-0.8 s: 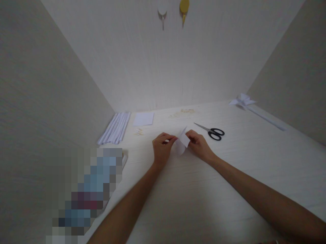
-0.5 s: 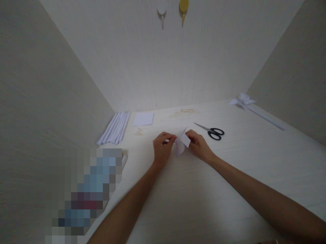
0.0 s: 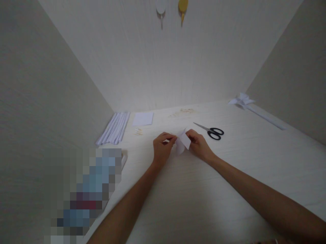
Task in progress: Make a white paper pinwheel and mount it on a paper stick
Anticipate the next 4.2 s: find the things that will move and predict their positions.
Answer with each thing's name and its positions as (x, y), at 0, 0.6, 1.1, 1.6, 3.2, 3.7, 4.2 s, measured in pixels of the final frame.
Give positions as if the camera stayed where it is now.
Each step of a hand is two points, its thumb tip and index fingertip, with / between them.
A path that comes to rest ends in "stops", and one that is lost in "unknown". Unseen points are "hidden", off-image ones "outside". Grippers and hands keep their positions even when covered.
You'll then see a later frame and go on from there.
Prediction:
white paper pinwheel head: (182, 141) (181, 139) (181, 140) (183, 137) (183, 134) (193, 126) (188, 130)
white rolled paper stick: hidden hidden hidden hidden hidden (171, 136) (170, 151)
right hand: (185, 141)/(186, 143) (183, 140)/(186, 142) (184, 140)/(184, 142) (185, 137)/(187, 139) (184, 134)/(185, 136) (193, 129)/(193, 131) (190, 131)/(192, 133)

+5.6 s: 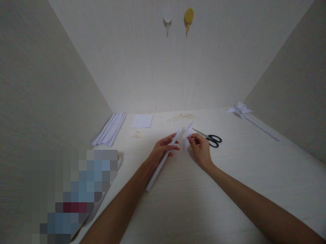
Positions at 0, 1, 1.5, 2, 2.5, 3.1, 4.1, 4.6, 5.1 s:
white paper pinwheel head: (187, 136) (183, 139) (182, 139) (181, 140) (182, 139) (182, 139) (182, 140) (181, 137) (181, 135)
white rolled paper stick: (164, 161) (163, 170) (163, 170) (162, 171) (161, 171) (161, 171) (161, 171) stops
left hand: (176, 149)/(177, 135) (177, 145)/(179, 137) (178, 145)/(179, 138) (178, 146)/(180, 141) (179, 145)/(181, 141) (178, 146)/(179, 139) (181, 146)/(182, 148) (179, 144)/(180, 140) (179, 143)/(179, 141)
right hand: (189, 137)/(187, 139) (187, 140)/(186, 143) (186, 140)/(186, 145) (185, 140)/(186, 146) (185, 141)/(186, 146) (185, 141)/(186, 147) (184, 141)/(186, 147) (185, 139)/(185, 144) (186, 138)/(186, 144)

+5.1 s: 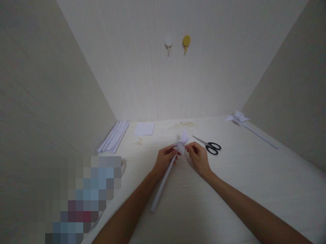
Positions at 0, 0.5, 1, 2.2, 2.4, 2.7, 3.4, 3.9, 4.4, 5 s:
white paper pinwheel head: (182, 143) (168, 136) (157, 134) (165, 130) (164, 131) (163, 131) (158, 134) (190, 115) (218, 117) (221, 117)
white rolled paper stick: (166, 178) (165, 175) (171, 168) (175, 166) (178, 166) (179, 165) (181, 158) (209, 137) (234, 134) (236, 133)
left hand: (180, 150)/(180, 148) (170, 145)/(169, 144) (161, 144)/(160, 143) (171, 147)/(171, 143) (173, 149)/(172, 144) (172, 149)/(170, 145) (173, 149)/(171, 145) (172, 146)/(169, 140) (175, 146)/(171, 139) (173, 145)/(172, 140)
right hand: (186, 146)/(187, 151) (186, 146)/(187, 153) (183, 149)/(185, 156) (174, 168)/(180, 168) (175, 165)/(181, 166) (175, 163)/(179, 163) (181, 158)/(182, 158) (210, 140)/(212, 140) (234, 135)/(234, 135) (236, 133)/(236, 133)

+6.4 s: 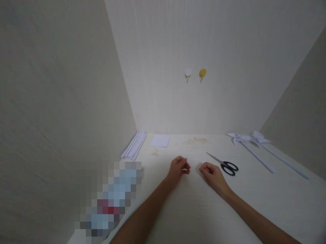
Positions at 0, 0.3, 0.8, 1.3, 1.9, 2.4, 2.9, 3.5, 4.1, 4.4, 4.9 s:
white square paper sheet: (160, 140) (160, 140) (160, 140) (160, 140) (160, 140) (161, 139) (172, 139) (193, 140) (197, 168) (202, 175) (199, 192)
left hand: (188, 159)/(185, 164) (189, 162)/(186, 165) (182, 158)/(180, 160) (142, 140)/(144, 141) (167, 145)/(163, 146) (165, 145)/(164, 142) unknown
right hand: (199, 168)/(201, 173) (199, 169)/(202, 174) (199, 168)/(201, 173) (198, 168)/(200, 173) (198, 167)/(200, 172) (198, 168)/(200, 172) (197, 167)/(199, 172) (204, 163)/(203, 161) (221, 179)/(209, 171) (211, 187)/(202, 182) (211, 204)/(198, 202)

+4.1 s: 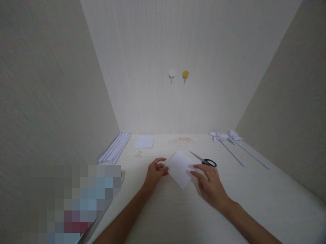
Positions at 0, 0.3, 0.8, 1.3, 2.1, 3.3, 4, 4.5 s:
white square paper sheet: (180, 169) (184, 176) (180, 193) (185, 194) (194, 199) (198, 204) stops
left hand: (171, 167)/(166, 160) (175, 173)/(169, 161) (177, 177)/(173, 162) (176, 184)/(180, 170) (187, 228)/(194, 202) (185, 233)/(198, 214) (186, 233)/(195, 218) (188, 233)/(193, 218)
right hand: (201, 178)/(190, 172) (192, 187)/(184, 183) (191, 204)/(179, 204) (197, 206)/(188, 210) (197, 190)/(196, 186) (197, 197)/(199, 189) stops

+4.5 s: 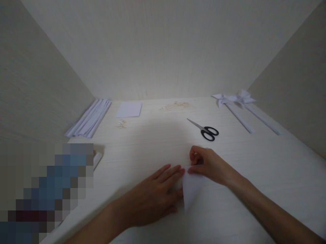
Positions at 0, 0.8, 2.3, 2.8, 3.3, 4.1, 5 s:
white square paper sheet: (191, 185) (192, 185) (198, 182) (195, 182) (178, 159) (176, 157) (168, 149)
left hand: (176, 210)/(183, 193) (175, 199)/(188, 187) (176, 197)/(187, 185) (175, 194)/(187, 184) (162, 173)/(171, 161) (176, 211)/(183, 175) (160, 166)/(158, 148)
right hand: (190, 170)/(193, 163) (189, 170)/(189, 164) outside/(189, 207) unknown

